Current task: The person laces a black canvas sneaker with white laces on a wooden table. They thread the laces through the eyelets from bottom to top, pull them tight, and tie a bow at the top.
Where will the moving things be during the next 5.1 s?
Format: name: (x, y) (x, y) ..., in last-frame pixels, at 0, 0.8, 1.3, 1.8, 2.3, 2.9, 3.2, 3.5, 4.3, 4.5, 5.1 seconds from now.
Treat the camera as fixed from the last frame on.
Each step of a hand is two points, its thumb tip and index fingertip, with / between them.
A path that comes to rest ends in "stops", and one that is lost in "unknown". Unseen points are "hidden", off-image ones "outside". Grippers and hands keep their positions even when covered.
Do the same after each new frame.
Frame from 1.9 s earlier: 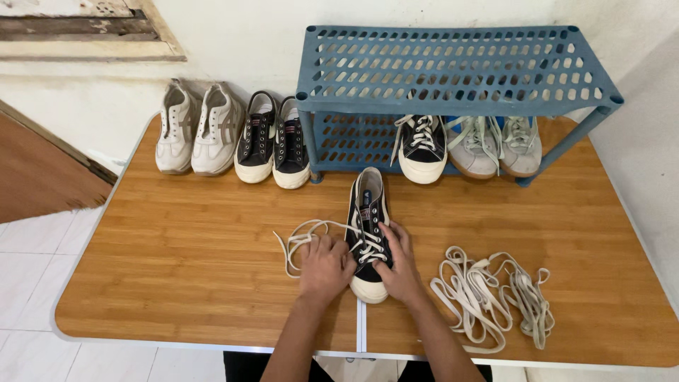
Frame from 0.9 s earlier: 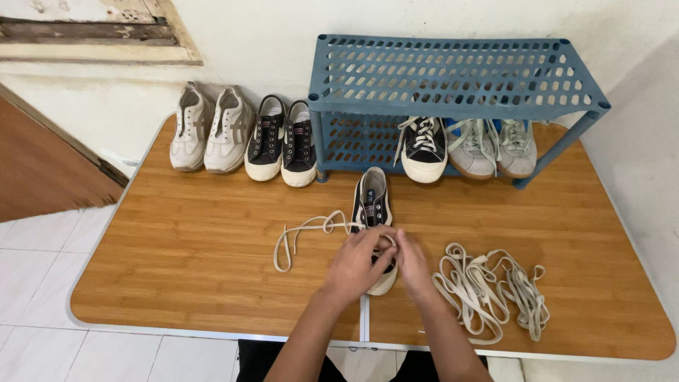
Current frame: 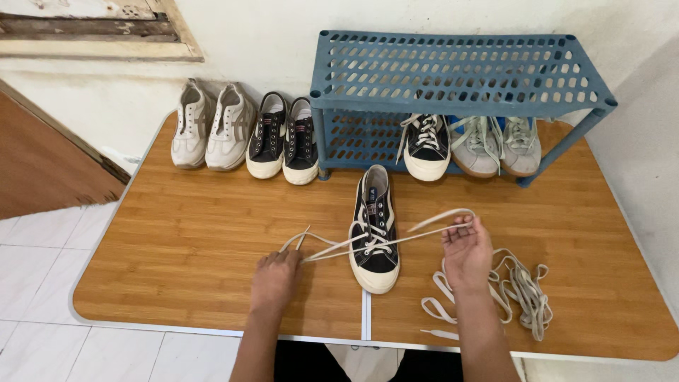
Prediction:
white shoelace: (366, 242) (356, 239) (360, 239) (360, 238) (356, 236) (361, 231) (372, 233) (378, 232) (384, 233) (385, 227) (378, 229)
left hand: (298, 265)/(297, 259) (363, 243)/(355, 248) (367, 267)/(359, 266) (366, 243)/(364, 237) (357, 238)/(355, 234) (366, 229)/(362, 227) (373, 225)/(369, 223) (379, 225)/(374, 228) (381, 227)/(378, 218) (376, 232)/(372, 213) (380, 243)/(367, 212)
right hand: (479, 219)/(468, 222) (371, 257)/(361, 258) (393, 226)/(389, 221) (377, 230)/(371, 223) (368, 219)/(382, 225) (373, 223)/(386, 216) (385, 217)/(390, 220) (392, 219)/(391, 217) (396, 223)/(393, 224) (414, 219)/(412, 220) (388, 227)/(391, 217)

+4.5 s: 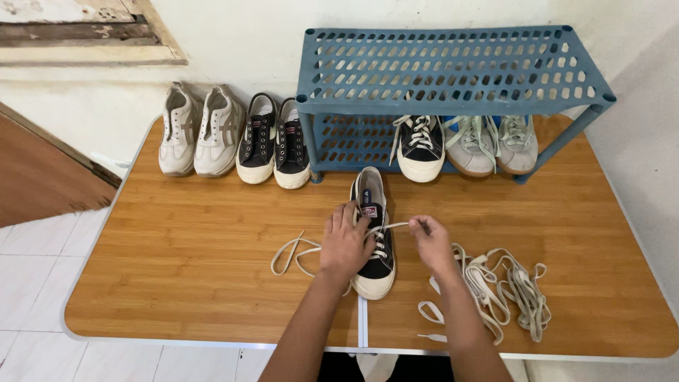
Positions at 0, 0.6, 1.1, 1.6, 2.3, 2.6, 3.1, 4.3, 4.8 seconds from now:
white shoelace: (382, 230) (374, 234) (377, 233) (369, 237) stops
left hand: (372, 237)/(367, 218) (376, 248)/(362, 217) (382, 257)/(362, 218) (375, 266)/(347, 217) (368, 275)/(340, 243) (370, 272)/(342, 238) (365, 271)/(337, 238) (363, 262)/(340, 235) (339, 241)/(333, 248)
right hand: (411, 221)/(409, 222) (384, 232)/(387, 221) (442, 219)/(445, 217) (382, 233)/(384, 225) (424, 231)/(429, 223) (385, 231)/(388, 224) (426, 230)/(430, 220) (381, 233)/(384, 221) (411, 226)/(414, 222)

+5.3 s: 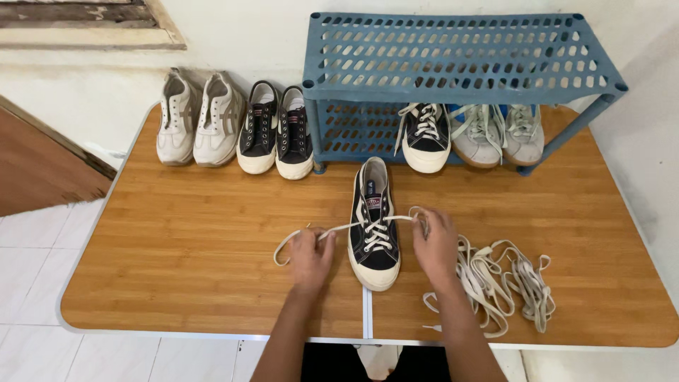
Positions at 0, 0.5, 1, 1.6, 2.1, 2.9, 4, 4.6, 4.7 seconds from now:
left hand: (332, 232)/(322, 233) (332, 221)/(333, 207) (352, 222)/(355, 196) (366, 255)/(362, 224) (356, 231)/(355, 225) (334, 231)/(321, 204) (368, 213)/(364, 209) (386, 208)/(381, 207) (387, 207)/(382, 207)
right hand: (413, 220)/(419, 210) (385, 218)/(385, 211) (398, 217)/(393, 213) (390, 217)/(384, 217) (388, 228)/(402, 213) (406, 214)/(404, 205) (386, 213)/(390, 210) (393, 214)/(390, 211) (392, 213)/(390, 211)

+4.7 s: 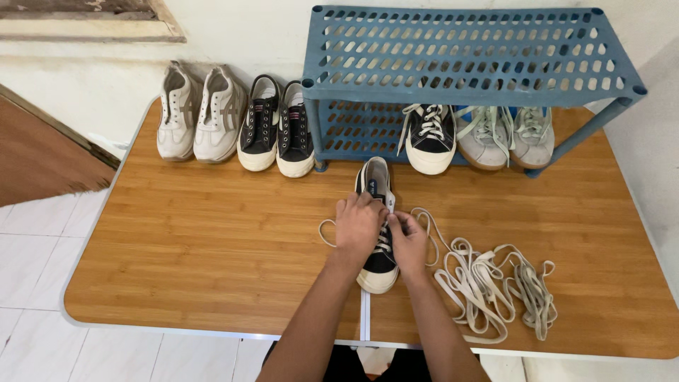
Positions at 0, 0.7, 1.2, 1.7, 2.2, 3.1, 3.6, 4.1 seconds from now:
white shoelace: (383, 232) (390, 220) (384, 222) (393, 218) (382, 223) (386, 220) (380, 225) (398, 228)
left hand: (385, 212)/(380, 211) (383, 237)/(371, 205) (385, 237)/(373, 205) (385, 236)/(371, 205) (385, 238)/(371, 205) (377, 232)/(371, 204) (351, 215)/(364, 208) (386, 246)/(391, 223)
right hand: (391, 217)/(389, 214) (433, 209)/(429, 210) (399, 215)/(405, 199) (438, 208)/(441, 205) (395, 216)/(399, 201) (411, 213)/(418, 196) (403, 213)/(401, 206) (398, 241)/(401, 232)

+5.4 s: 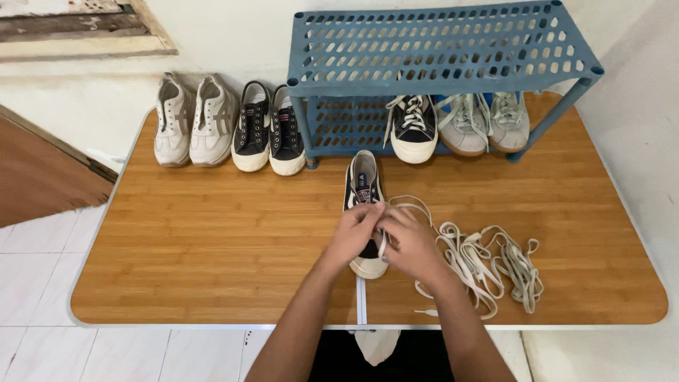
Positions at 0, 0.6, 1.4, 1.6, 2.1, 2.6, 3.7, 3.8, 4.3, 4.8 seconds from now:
white shoelace: (383, 224) (381, 224) (390, 238) (385, 232) (367, 221) (363, 215) (357, 212) (356, 212) (352, 212) (362, 209)
left hand: (380, 206)/(385, 218) (369, 218)/(375, 207) (369, 279)/(377, 262) (367, 232)/(360, 228) (351, 203)/(356, 211) (353, 208)/(355, 212) (321, 208)/(329, 210) (318, 209)/(325, 210) (257, 204)/(264, 208) (354, 211)/(350, 199)
right hand: (376, 239)/(374, 227) (399, 229)/(392, 222) (428, 188)/(416, 187) (411, 192)/(402, 188) (373, 200)/(376, 199) (367, 205)/(371, 201) (354, 213)/(360, 199) stops

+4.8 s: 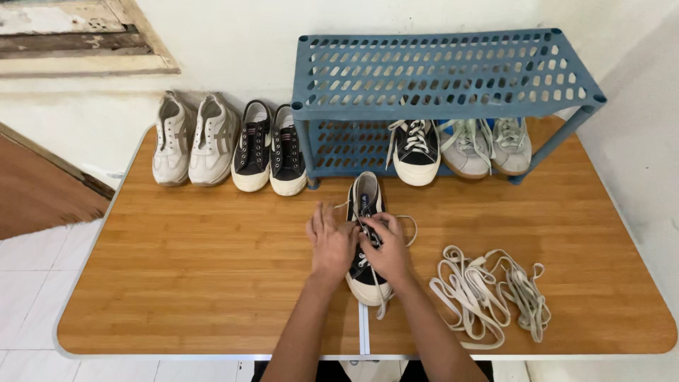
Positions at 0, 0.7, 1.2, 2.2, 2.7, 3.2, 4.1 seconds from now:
white shoelace: (364, 230) (358, 229) (353, 226) (359, 232) (364, 237) (366, 236) (397, 235)
left hand: (356, 232)/(352, 220) (311, 217)/(309, 216) (284, 214)/(279, 210) (281, 218)/(282, 211) (353, 232)/(348, 214) (334, 230)/(335, 226) (391, 240)/(396, 230)
right hand: (359, 238)/(362, 219) (357, 236)/(361, 220) (358, 235)/(360, 220) (384, 228)/(375, 217) (383, 229)/(383, 217) (388, 227)/(389, 213) (444, 234)/(444, 224)

